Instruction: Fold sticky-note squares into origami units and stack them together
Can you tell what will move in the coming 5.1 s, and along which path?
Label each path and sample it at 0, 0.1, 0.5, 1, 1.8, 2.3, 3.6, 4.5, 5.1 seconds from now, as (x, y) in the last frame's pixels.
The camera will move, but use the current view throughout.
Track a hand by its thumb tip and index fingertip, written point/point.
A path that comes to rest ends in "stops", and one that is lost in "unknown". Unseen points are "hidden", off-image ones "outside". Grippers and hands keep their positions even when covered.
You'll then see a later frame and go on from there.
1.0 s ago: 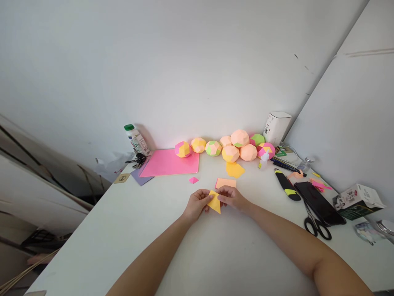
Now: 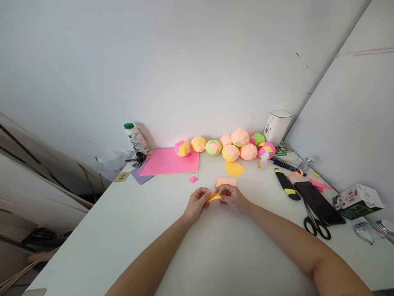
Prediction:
left hand: (210, 190)/(209, 195) (212, 193)/(210, 192) (212, 194)/(213, 190) (211, 192)/(209, 195) (210, 190)/(212, 193) (210, 190)/(211, 194) (212, 191)/(211, 198) (217, 196)/(215, 199) (215, 194)/(213, 199)
right hand: (218, 196)/(221, 196) (219, 195)/(221, 196) (219, 198)/(221, 198) (217, 198)/(214, 196) (220, 197)/(214, 189) (216, 202)/(213, 197) (218, 197)/(221, 203) (218, 194)/(220, 196) (218, 192)/(220, 194)

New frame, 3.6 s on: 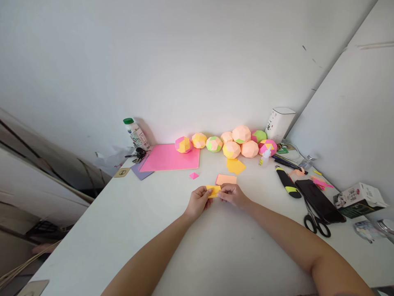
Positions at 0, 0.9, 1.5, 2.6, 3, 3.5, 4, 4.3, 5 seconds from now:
right hand: (218, 194)/(221, 200) (219, 191)/(220, 193) (219, 189)/(220, 191) (219, 190)/(221, 192) (219, 190)/(223, 189) (218, 190)/(219, 195) stops

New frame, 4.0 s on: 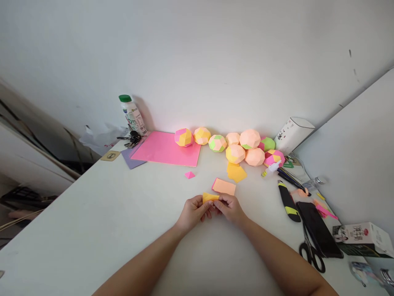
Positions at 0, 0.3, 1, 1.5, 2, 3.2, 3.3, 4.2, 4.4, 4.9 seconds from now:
left hand: (213, 200)/(211, 206) (213, 200)/(210, 207) (213, 200)/(210, 208) (213, 203)/(210, 208) (213, 207)/(211, 208) (214, 208)/(212, 209) (213, 207)/(212, 209) (210, 200)/(206, 202) (211, 199)/(203, 199) (210, 199)/(211, 194)
right hand: (214, 201)/(217, 207) (215, 201)/(217, 207) (215, 200)/(216, 206) (215, 201)/(216, 206) (214, 206)/(213, 206) (215, 207)/(214, 206) (216, 207)/(214, 205) (217, 202)/(217, 203) (217, 203)/(216, 203) (219, 204)/(216, 195)

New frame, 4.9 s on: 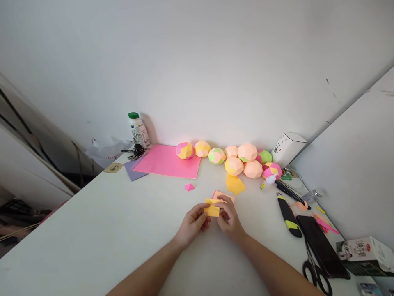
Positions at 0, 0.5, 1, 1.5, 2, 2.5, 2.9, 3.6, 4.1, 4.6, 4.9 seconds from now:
yellow sticky-note square: (213, 208) (213, 213) (211, 219) (212, 216) (212, 216) (213, 217) (214, 219) stops
left hand: (209, 211)/(210, 207) (211, 214)/(207, 218) (211, 218)/(217, 211) (211, 215)/(217, 211) (212, 219)/(218, 209) (212, 218)/(220, 217) (212, 219)/(220, 221) (212, 217)/(214, 227) (212, 217)/(216, 220) (212, 214)/(213, 214) (211, 213)/(210, 214)
right hand: (218, 218)/(215, 207) (215, 214)/(217, 219) (214, 218)/(217, 222) (214, 215)/(216, 219) (215, 213)/(216, 214) (215, 214)/(217, 212) (214, 215)/(216, 216) (216, 213)/(217, 219) (216, 212)/(216, 216) (214, 215)/(211, 214) (214, 215)/(211, 215)

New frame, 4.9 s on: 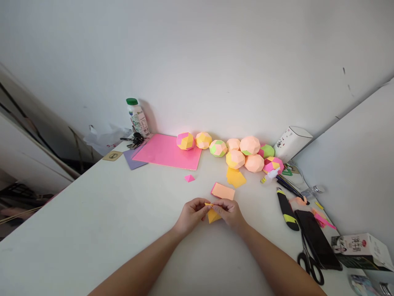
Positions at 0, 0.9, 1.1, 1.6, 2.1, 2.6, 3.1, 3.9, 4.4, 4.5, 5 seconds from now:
left hand: (211, 205)/(210, 206) (205, 200)/(206, 203) (210, 207)/(209, 210) (206, 202)/(205, 204) (209, 207)/(206, 212) (212, 211)/(209, 214) (211, 207)/(209, 209) (210, 203)/(208, 209) (206, 198)/(206, 200) (206, 198)/(206, 198) (206, 200)/(206, 195)
right hand: (214, 207)/(211, 206) (214, 206)/(213, 207) (213, 208)/(211, 210) (215, 206)/(214, 209) (216, 209)/(219, 210) (215, 212)/(218, 212) (217, 207)/(220, 209) (215, 206)/(213, 207) (217, 202)/(217, 203) (217, 202)/(217, 203) (214, 205)/(214, 195)

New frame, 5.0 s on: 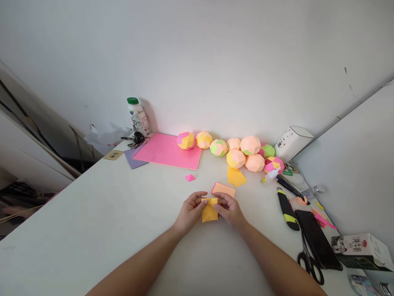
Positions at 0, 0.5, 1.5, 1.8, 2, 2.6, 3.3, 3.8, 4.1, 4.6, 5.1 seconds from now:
left hand: (207, 199)/(207, 195) (207, 199)/(202, 201) (212, 206)/(214, 203) (212, 206)/(216, 206) (213, 207)/(216, 205) (213, 207)/(217, 205) (213, 207)/(217, 209) (213, 206)/(215, 210) (213, 206)/(214, 209) (213, 207)/(213, 209) (212, 205)/(212, 202)
right hand: (215, 205)/(214, 195) (213, 208)/(217, 213) (215, 205)/(217, 207) (215, 205)/(216, 201) (215, 206)/(214, 203) (215, 205)/(215, 204) (216, 205)/(218, 206) (218, 202)/(218, 206) (220, 201)/(216, 202) (215, 205)/(215, 205) (214, 205)/(211, 203)

